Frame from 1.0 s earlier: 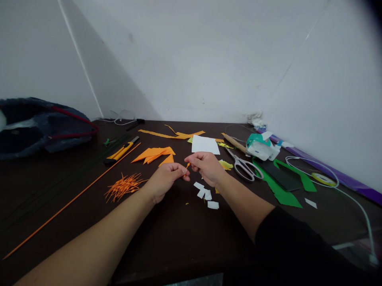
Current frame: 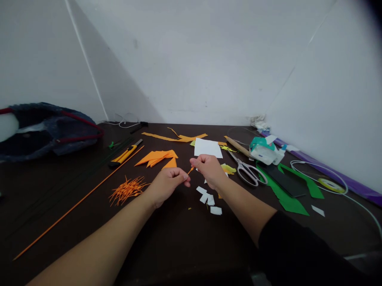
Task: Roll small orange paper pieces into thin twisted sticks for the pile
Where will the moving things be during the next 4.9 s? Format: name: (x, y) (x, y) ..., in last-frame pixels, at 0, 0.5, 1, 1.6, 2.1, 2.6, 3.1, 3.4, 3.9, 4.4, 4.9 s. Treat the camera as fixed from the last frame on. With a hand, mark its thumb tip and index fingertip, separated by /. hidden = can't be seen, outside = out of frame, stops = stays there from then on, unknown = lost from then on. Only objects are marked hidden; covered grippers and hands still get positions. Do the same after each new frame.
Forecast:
left hand: (188, 175)/(190, 183) (186, 177)/(185, 182) (185, 175)/(184, 180) (187, 169)/(189, 176) (185, 172)/(186, 174) (184, 171)/(185, 177) (186, 173)/(187, 179) (185, 171)/(186, 178) (185, 173)/(185, 177) (183, 171)/(182, 174) (184, 175)/(183, 182)
right hand: (191, 160)/(196, 167) (194, 156)/(202, 168) (193, 166)/(194, 165) (192, 164)/(194, 167) (190, 163)/(193, 172) (192, 166)/(188, 168) (190, 172)/(189, 170) (191, 167)/(193, 172) (192, 162)/(197, 175) (193, 161)/(195, 175) (191, 172)/(189, 168)

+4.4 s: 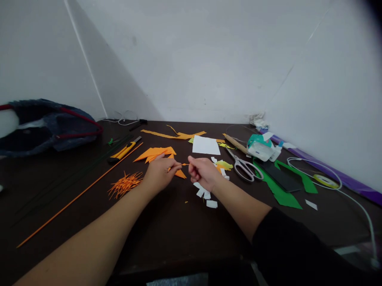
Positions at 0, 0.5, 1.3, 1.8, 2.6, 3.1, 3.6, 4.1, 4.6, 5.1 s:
thin twisted orange paper stick: (184, 164) (184, 166) (186, 166) (186, 165) (185, 167) (186, 165) (120, 182) hidden hidden hidden
left hand: (180, 166)/(179, 169) (181, 170)/(180, 176) (182, 170)/(181, 173) (171, 163)/(171, 168) (182, 170)/(180, 173) (184, 167)/(182, 170) (120, 183)/(112, 190) (152, 174)/(152, 176) (168, 176)/(170, 173) (177, 179)/(174, 179)
right hand: (189, 156)/(192, 169) (187, 166)/(186, 163) (189, 161)/(190, 168) (190, 157)/(195, 169) (186, 160)/(190, 171) (191, 155)/(192, 167) (188, 167)/(189, 170) (181, 177)/(180, 176) (188, 173)/(185, 175) (187, 172)/(186, 174)

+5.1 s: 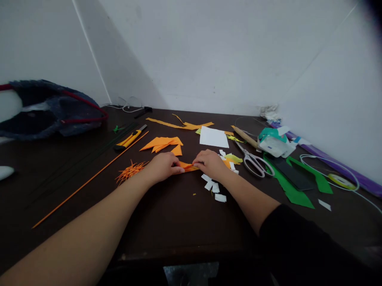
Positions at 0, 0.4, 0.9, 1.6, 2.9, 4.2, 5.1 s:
orange paper triangle: (187, 166) (187, 167) (186, 167) (182, 168) (191, 154) (192, 175) (187, 176)
orange paper triangle: (189, 170) (186, 171) (186, 171) (181, 172) (188, 169) hidden hidden
left hand: (184, 170)/(181, 170) (185, 166)/(179, 169) (182, 165)/(180, 168) (180, 165)/(180, 168) (182, 170)/(180, 157) (191, 172)/(192, 168) (197, 161)/(197, 165)
right hand: (195, 164)/(193, 165) (195, 163)/(193, 165) (195, 163)/(193, 164) (187, 164)/(187, 166) (198, 152)/(197, 155) (198, 165)/(197, 165) (197, 157)/(197, 157)

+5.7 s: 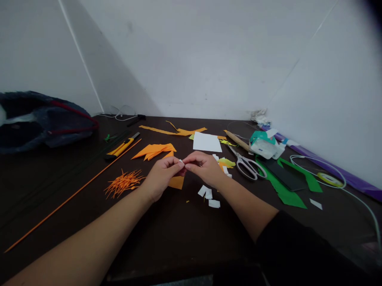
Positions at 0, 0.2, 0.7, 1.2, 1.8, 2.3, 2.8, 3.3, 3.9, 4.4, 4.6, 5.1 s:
small white tape piece: (181, 162) (183, 164) (181, 163) (190, 160) (194, 156) (184, 165) hidden hidden hidden hidden hidden hidden
small white tape piece: hidden hidden (179, 162) (181, 166) (196, 164) hidden hidden hidden hidden hidden hidden hidden
yellow paper scrap: (227, 163) (227, 163) (227, 163) (227, 163) (227, 163) (227, 163) (227, 163) (227, 163) (228, 153) (203, 152) (187, 156) (203, 157)
left hand: (185, 164)/(184, 168) (183, 161)/(183, 167) (183, 164)/(181, 168) (181, 167)/(182, 170) (189, 166)/(192, 156) (187, 168)/(185, 170) (183, 167)/(182, 171) (182, 163)/(176, 167) (180, 163)/(176, 168) (193, 169)/(188, 174) (192, 168)/(186, 171) (187, 166)/(180, 169)
right hand: (188, 166)/(183, 164) (187, 169)/(181, 163) (185, 168)/(182, 163) (190, 158)/(192, 159) (196, 154)/(198, 153) (186, 164)/(185, 165) (183, 168)/(183, 171) (234, 157)/(232, 157) (235, 154)/(234, 157) (211, 157)/(212, 157) (197, 161)/(196, 161) (211, 156)/(209, 156)

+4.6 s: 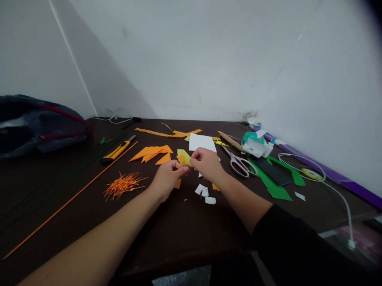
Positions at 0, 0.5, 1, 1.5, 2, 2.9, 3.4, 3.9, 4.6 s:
yellow paper scrap: (184, 157) (199, 158) (194, 176) stops
left hand: (189, 168)/(183, 171) (185, 166)/(178, 169) (182, 166)/(175, 167) (178, 159)/(172, 161) (181, 164)/(182, 161) (171, 155)/(168, 168) (177, 160)/(176, 170) (182, 163)/(185, 165) (169, 172)/(165, 175)
right hand: (193, 161)/(193, 161) (207, 157)/(205, 156) (185, 163)/(179, 161) (175, 171)/(175, 171) (181, 166)/(181, 167) (185, 163)/(183, 164) (177, 165)/(178, 166) (181, 163)/(177, 167) (187, 160)/(191, 162)

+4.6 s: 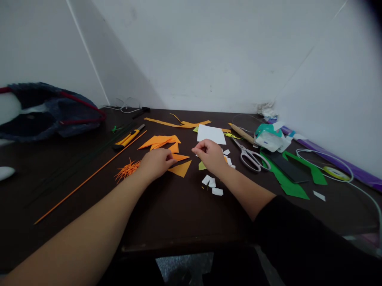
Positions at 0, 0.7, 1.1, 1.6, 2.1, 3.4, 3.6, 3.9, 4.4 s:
orange paper triangle: (181, 168) (185, 163) (184, 154) (180, 143) (182, 140) (187, 164) (186, 163) (187, 163) (188, 162)
left hand: (176, 161)/(171, 163) (183, 158)/(179, 160) (183, 151)/(180, 144) (177, 143)/(175, 150) (182, 146)/(180, 151) (187, 160)/(191, 160) (187, 157)/(191, 159) (189, 158)/(191, 161) (188, 154)/(191, 157)
right hand: (194, 149)/(198, 151) (199, 141)/(201, 151) (195, 147)/(196, 149) (187, 154)/(187, 151) (188, 151)/(190, 149) (193, 157)/(188, 160) (193, 157)/(188, 160) (191, 157)/(187, 159) (192, 155)/(190, 158)

